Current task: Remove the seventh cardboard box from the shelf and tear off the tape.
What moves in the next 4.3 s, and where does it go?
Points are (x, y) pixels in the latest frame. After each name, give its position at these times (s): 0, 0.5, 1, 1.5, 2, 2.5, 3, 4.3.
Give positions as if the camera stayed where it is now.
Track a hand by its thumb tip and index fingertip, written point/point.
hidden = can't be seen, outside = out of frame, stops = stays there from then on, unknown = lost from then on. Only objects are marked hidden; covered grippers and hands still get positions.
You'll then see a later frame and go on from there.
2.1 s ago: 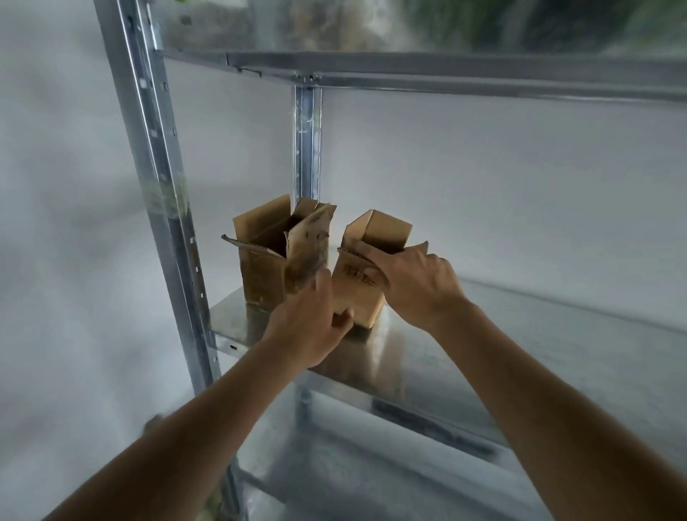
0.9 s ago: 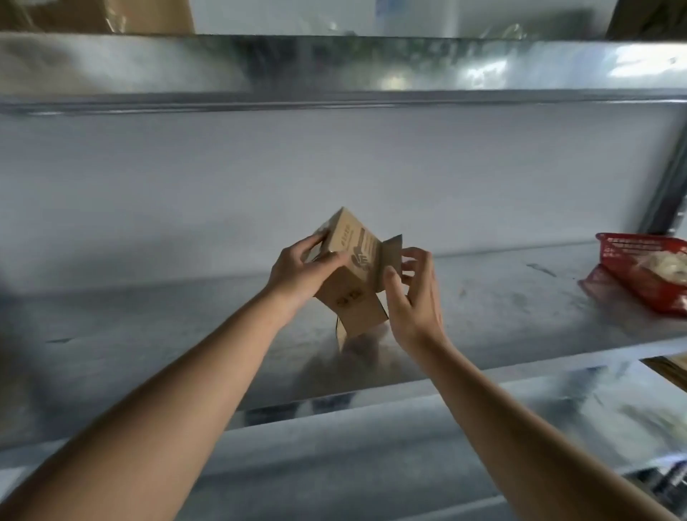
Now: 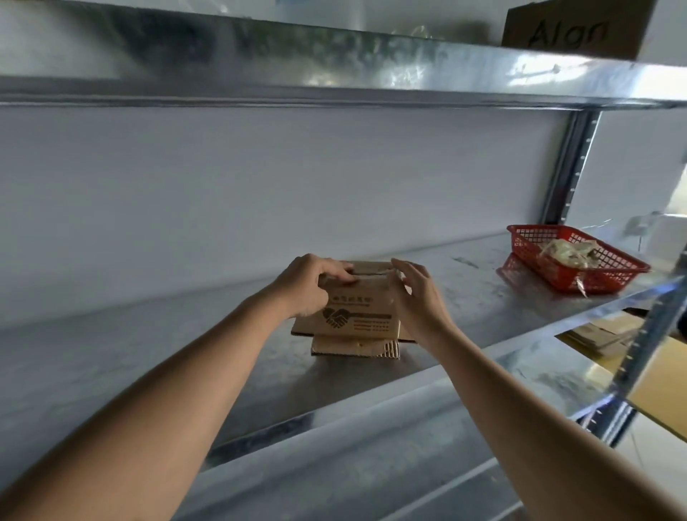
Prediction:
small brown cardboard box: (355, 308) (385, 304) (405, 305) (405, 305) (428, 305) (440, 306) (454, 305) (438, 304)
left hand: (317, 297)/(355, 279) (371, 263)/(387, 259) (396, 271)/(417, 261) (394, 274)/(416, 263) (424, 263)/(432, 273) (443, 259)/(437, 255) (449, 257)/(445, 251) (430, 261)/(427, 248)
right hand: (391, 273)/(390, 261) (423, 269)/(411, 270) (434, 284)/(434, 280) (428, 279)/(428, 284) (460, 272)/(457, 276) (476, 272)/(469, 277) (476, 279)/(476, 279) (456, 260)/(461, 271)

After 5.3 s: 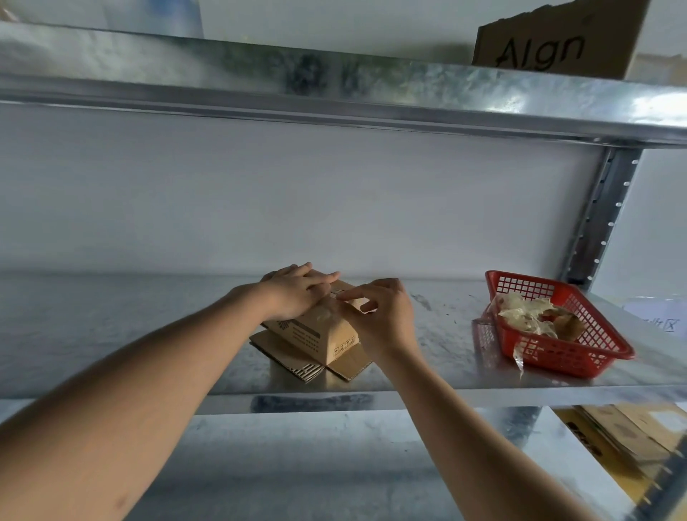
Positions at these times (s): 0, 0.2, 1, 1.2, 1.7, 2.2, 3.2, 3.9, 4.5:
small brown cardboard box: (319, 331) (313, 333) (317, 328) (334, 328) (399, 335) (452, 332) (413, 335) (369, 326) (369, 327)
clear tape scrap: hidden hidden hidden (363, 303) (451, 294) hidden hidden hidden hidden
left hand: (326, 277)/(339, 269) (326, 279)/(338, 268) (328, 277)/(337, 267) (342, 280)/(347, 269) (419, 287)/(412, 276) (469, 287)/(454, 276) (415, 280)/(409, 274) (364, 285)/(367, 274) (363, 283)/(368, 274)
right hand: (330, 300)/(338, 295) (323, 313)/(329, 304) (323, 329)/(319, 327) (366, 309)/(364, 301) (466, 291)/(468, 274) (535, 311)/(532, 304) (444, 307)/(438, 301) (398, 298)/(392, 291) (408, 314)/(401, 304)

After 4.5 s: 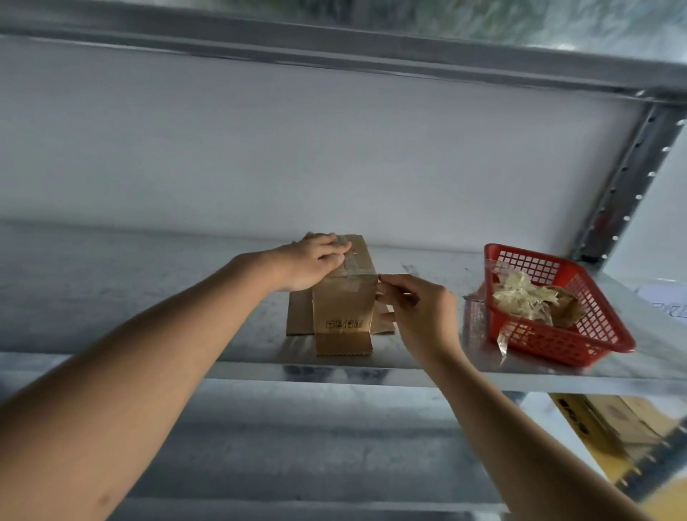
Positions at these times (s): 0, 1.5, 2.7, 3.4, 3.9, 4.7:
small brown cardboard box: (343, 299) (340, 303) (339, 310) (329, 309) (329, 308) (341, 300)
left hand: (341, 252)/(350, 241) (339, 252)/(346, 254) (336, 252)/(345, 267) (326, 245)/(333, 251) (331, 255)/(335, 261) (342, 250)/(352, 248)
right hand: (385, 288)/(377, 277) (357, 277)/(348, 278) (326, 272)/(324, 287) (335, 273)/(333, 264) (323, 302)/(324, 265) (402, 266)/(391, 266)

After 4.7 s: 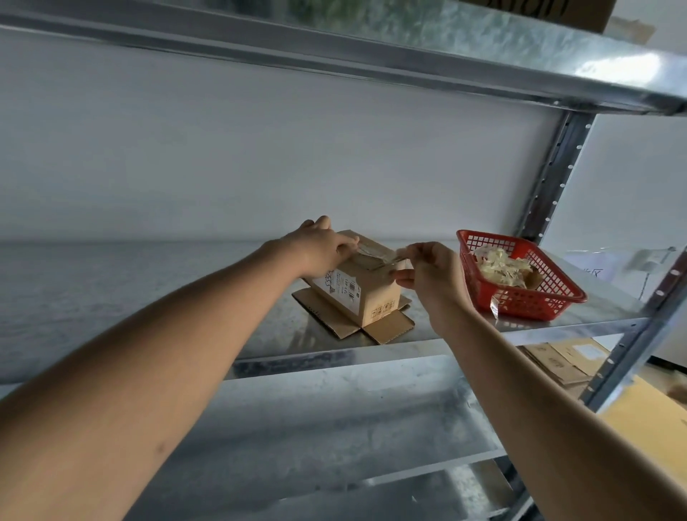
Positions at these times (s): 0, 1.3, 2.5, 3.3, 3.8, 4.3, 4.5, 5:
clear tape scrap: hidden hidden hidden (401, 262) (403, 259) (393, 253) (382, 252) (393, 257)
left hand: (356, 241)/(358, 240) (376, 251)/(366, 236) (378, 252)/(365, 236) (378, 251)/(364, 237) (375, 252)/(364, 236) (374, 250)/(364, 238) stops
right hand: (412, 251)/(402, 252) (424, 240)/(424, 230) (401, 285)/(400, 256) (412, 270)/(406, 263) (416, 274)/(408, 264) (398, 247)/(397, 251) (391, 257)/(384, 250) (409, 253)/(396, 254)

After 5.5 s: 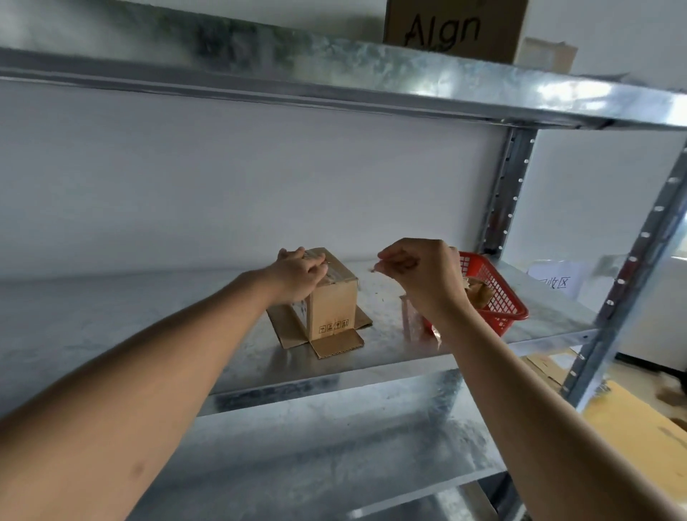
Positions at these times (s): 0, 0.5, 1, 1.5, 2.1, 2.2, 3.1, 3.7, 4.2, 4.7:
small brown cardboard box: (323, 303) (363, 302) (367, 299) (366, 299) (329, 309) stops
left hand: (323, 263)/(322, 256) (369, 262)/(363, 252) (370, 262)/(363, 252) (369, 262)/(363, 252) (327, 275)/(315, 263) (334, 273)/(318, 262) (334, 269)/(332, 250) stops
right hand: (379, 266)/(382, 256) (451, 275)/(440, 266) (434, 286)/(436, 276) (423, 261)/(423, 249) (355, 272)/(354, 274) (357, 269)/(357, 272) (356, 277)/(361, 279) (356, 277)/(357, 275) (353, 280)/(359, 279) (358, 275)/(356, 269)

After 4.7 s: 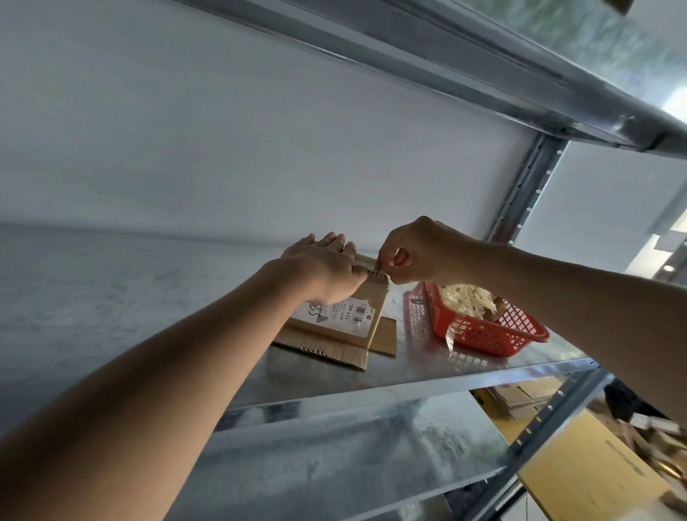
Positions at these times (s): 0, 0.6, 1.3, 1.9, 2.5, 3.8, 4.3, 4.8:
left hand: (362, 261)/(352, 236) (361, 262)/(352, 237) (360, 261)/(351, 237) (362, 262)/(357, 240) (359, 263)/(358, 239) (367, 265)/(389, 259) (376, 266)/(364, 290) (388, 273)/(369, 233)
right hand: (387, 274)/(384, 266) (381, 277)/(385, 271) (391, 272)/(390, 271) (384, 260)/(387, 266) (391, 285)/(392, 278) (397, 264)/(385, 254) (380, 264)/(376, 261) (383, 250)/(369, 251)

